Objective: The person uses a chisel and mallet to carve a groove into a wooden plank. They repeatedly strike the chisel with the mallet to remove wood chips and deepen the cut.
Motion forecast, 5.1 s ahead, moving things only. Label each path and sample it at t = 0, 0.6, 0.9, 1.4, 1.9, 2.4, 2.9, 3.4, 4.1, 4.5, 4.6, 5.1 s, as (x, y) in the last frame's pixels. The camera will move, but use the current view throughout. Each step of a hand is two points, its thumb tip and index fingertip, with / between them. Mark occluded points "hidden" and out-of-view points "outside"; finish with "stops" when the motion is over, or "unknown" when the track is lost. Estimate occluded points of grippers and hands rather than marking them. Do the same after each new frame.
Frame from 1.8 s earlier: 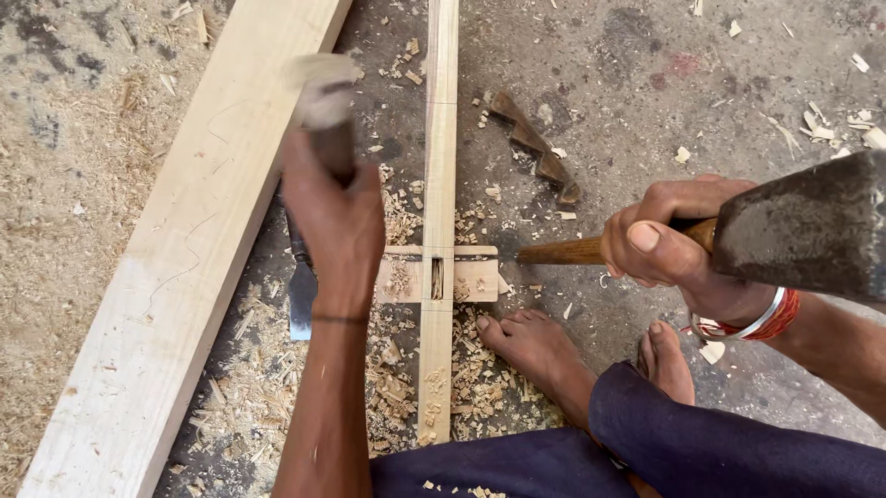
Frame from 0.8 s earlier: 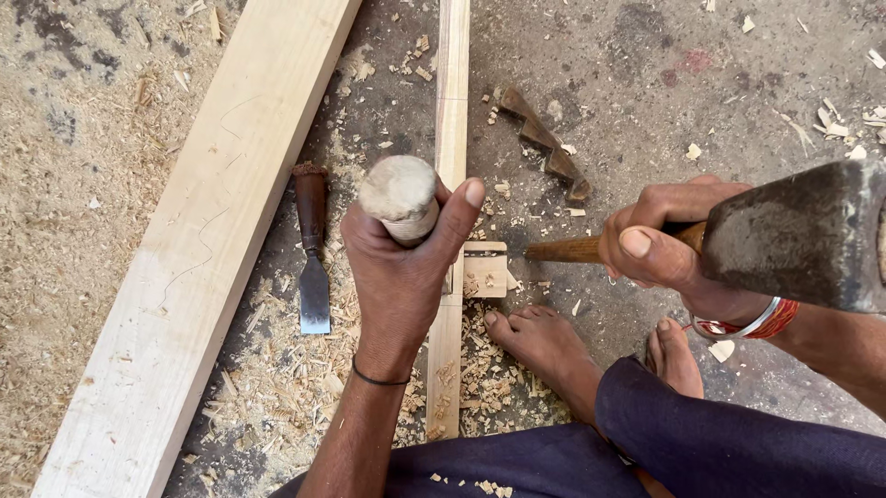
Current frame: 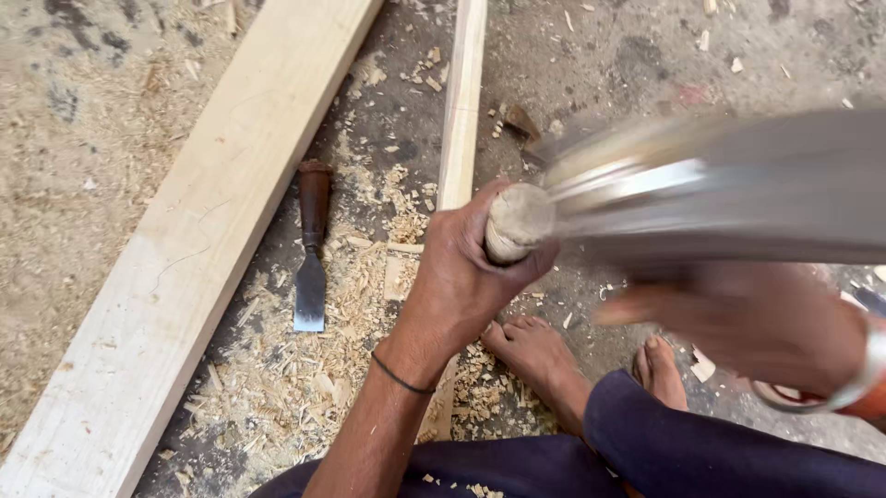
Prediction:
narrow chisel with a pale, worn handle top: (512, 230) (471, 269) (485, 193) (435, 209) (404, 213) (445, 245) (423, 293) (411, 293) (488, 289) (419, 256) (340, 223) (432, 235)
adze-style hammer with iron head and wooden handle: (699, 214) (623, 252) (710, 252) (739, 258) (720, 263) (716, 234) (605, 176) (628, 178) (745, 246) (734, 238) (730, 242) (719, 247)
left hand: (554, 249)/(538, 207) (538, 311)/(536, 265) (547, 217)/(528, 216) (500, 187)/(483, 214) (467, 184)/(457, 212) (494, 217)/(482, 226) (478, 257)/(461, 250) (467, 267)/(446, 255) (516, 256)/(505, 262) (490, 224)/(477, 235) (430, 200)/(425, 216) (478, 229)/(418, 185)
right hand: (506, 343)/(492, 330) (536, 330)/(526, 309) (651, 275)/(658, 284) (656, 251)/(661, 271) (643, 253)/(652, 283) (556, 283)/(566, 297) (511, 346)/(493, 329) (503, 347)/(485, 332) (603, 279)/(609, 282) (628, 248)/(640, 266) (624, 249)/(636, 267) (600, 250)/(608, 271)

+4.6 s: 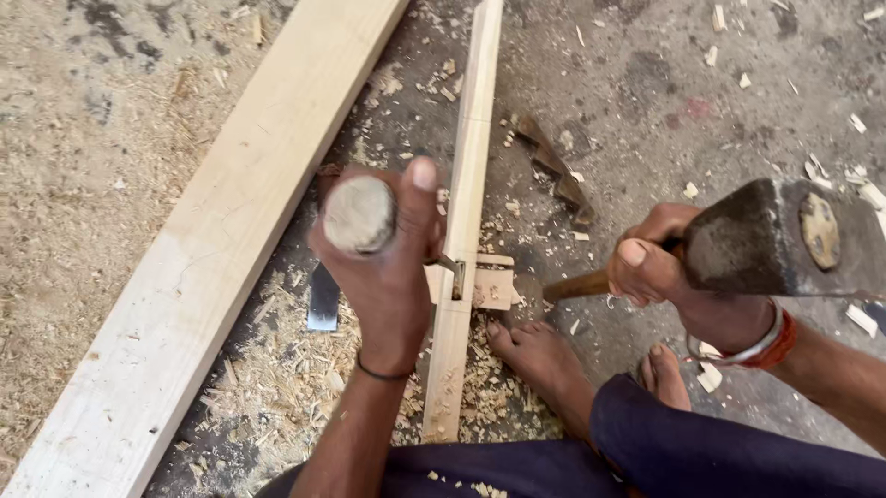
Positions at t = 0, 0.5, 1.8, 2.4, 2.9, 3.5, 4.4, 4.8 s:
narrow chisel with a pale, worn handle top: (374, 224) (458, 236) (522, 278) (529, 280) (493, 148) (460, 110) (396, 224) (379, 240)
adze-style hammer with iron head and wooden handle: (727, 249) (715, 253) (740, 251) (779, 278) (746, 277) (754, 227) (720, 246) (718, 246)
left hand: (455, 205)/(449, 220) (501, 230)/(446, 192) (570, 280)/(555, 267) (568, 276)/(552, 260) (545, 174)/(524, 152) (509, 79)/(486, 84) (440, 251)/(415, 193) (423, 265)/(409, 228)
right hand: (630, 253)/(641, 270) (607, 253)/(614, 273) (508, 350)/(498, 339) (516, 352)/(499, 337) (570, 298)/(574, 306) (677, 223)/(685, 251) (483, 327)/(498, 348) (486, 325)/(501, 336)

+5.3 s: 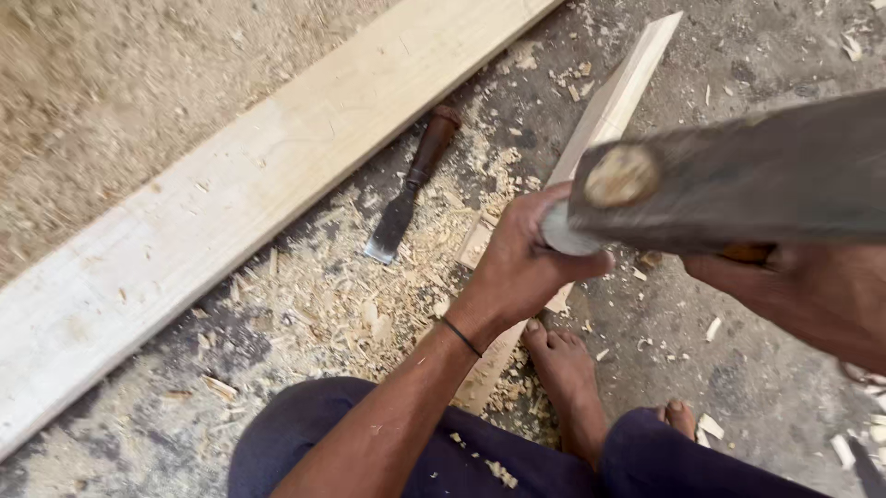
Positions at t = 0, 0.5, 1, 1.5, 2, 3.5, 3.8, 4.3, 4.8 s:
narrow chisel with a pale, worn handle top: (562, 230) (601, 248) (614, 261) (622, 144) (612, 210) (657, 212) (683, 265) (672, 268) (704, 155)
adze-style hammer with iron head and wooden handle: (727, 201) (774, 216) (774, 260) (772, 308) (803, 302) (864, 363) (822, 378) (754, 362) (828, 372)
left hand: (618, 261)/(624, 215) (629, 277)/(627, 234) (669, 262)/(668, 227) (673, 166)/(656, 134) (656, 243)/(641, 188) (730, 228)/(688, 224) (734, 285)/(707, 280) (730, 252)/(712, 246) (738, 178)/(703, 146)
right hand: (536, 336)/(538, 335) (534, 344)/(531, 339) (542, 344)/(540, 332) (542, 329)/(544, 334) (538, 337)/(542, 333) (640, 318)/(627, 314) (555, 354)/(549, 340) (553, 338)/(553, 323) (560, 325)/(558, 338)

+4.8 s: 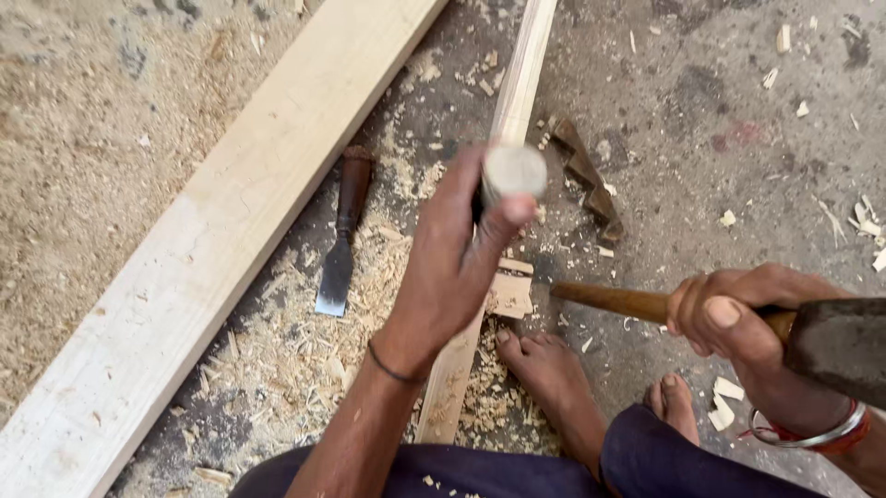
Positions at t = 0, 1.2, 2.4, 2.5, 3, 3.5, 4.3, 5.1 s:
narrow chisel with a pale, worn handle top: (507, 187) (529, 135) (504, 143) (532, 152) (516, 134) (502, 107) (511, 194) (474, 176)
adze-style hammer with iron head and wooden handle: (789, 332) (809, 283) (767, 346) (777, 332) (780, 295) (721, 288) (678, 311) (769, 285)
left hand: (535, 207)/(514, 171) (571, 118)/(553, 131) (566, 170)/(555, 158) (566, 156)/(556, 143) (555, 141)/(544, 140) (554, 96)/(534, 93) (547, 201)/(524, 148) (514, 195)/(501, 154)
right hand: (508, 343)/(516, 352) (728, 261)/(721, 287) (719, 320)/(726, 367) (722, 304)/(728, 343) (737, 273)/(743, 320) (751, 269)/(748, 320) (689, 285)/(700, 336) (513, 339)/(523, 338)

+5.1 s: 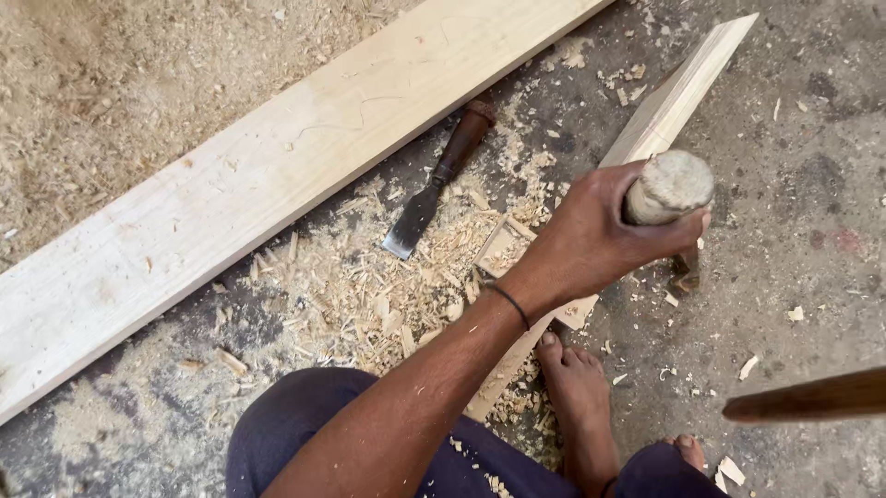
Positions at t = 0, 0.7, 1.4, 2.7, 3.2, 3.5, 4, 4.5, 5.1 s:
narrow chisel with a pale, worn handle top: (658, 198) (685, 156) (662, 165) (676, 203) (676, 173) (669, 149) (672, 145) (695, 166) (654, 124)
adze-style hammer with iron head and wooden handle: (831, 397) (852, 396) (782, 152) (806, 215) outside outside (876, 308) (802, 313) (797, 304)
left hand: (705, 232)/(687, 187) (724, 178)/(702, 149) (707, 185)/(701, 163) (724, 237)/(731, 215) (725, 191)/(708, 183) (712, 177)/(692, 176) (738, 110)/(693, 149) (760, 166)/(721, 162) (705, 149)/(685, 143)
right hand: (554, 352)/(557, 354) (557, 346)/(556, 342) (737, 241)/(758, 259) (646, 279)/(655, 272) (821, 286)/(806, 324) (867, 283)/(840, 346) outside/(865, 338) (885, 282)/(850, 339) (870, 270)/(838, 329)

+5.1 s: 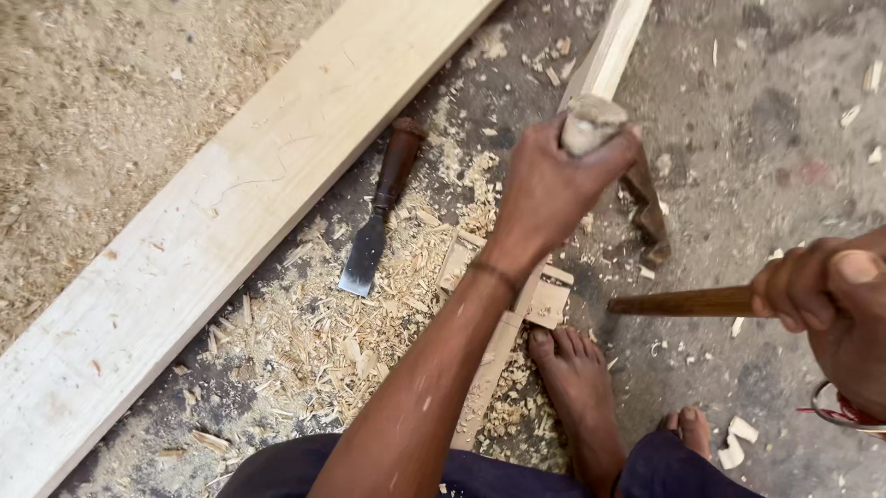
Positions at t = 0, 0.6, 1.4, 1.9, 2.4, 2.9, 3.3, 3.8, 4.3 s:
narrow chisel with a pale, worn handle top: (584, 136) (597, 161) (607, 161) (604, 167) (603, 173) (600, 165) (580, 125) (626, 177) (614, 175)
adze-style hammer with iron head and wooden handle: (775, 299) (802, 300) (796, 304) (799, 305) (826, 307) (885, 141) (836, 147) outside (733, 148)
left hand: (641, 158)/(623, 147) (652, 168)/(629, 152) (665, 163)/(635, 140) (660, 165)/(631, 149) (654, 179)/(630, 160) (648, 181)/(635, 166) (631, 143)/(606, 143) (679, 194)/(662, 179) (670, 202)/(653, 188)
right hand: (844, 255)/(824, 319) (848, 255)/(828, 324) (855, 259)/(836, 326) (870, 258)/(847, 323) (875, 259)/(853, 334) (745, 181)/(765, 211) (734, 178)/(751, 200) (778, 165)/(793, 205) (707, 227)/(746, 242)

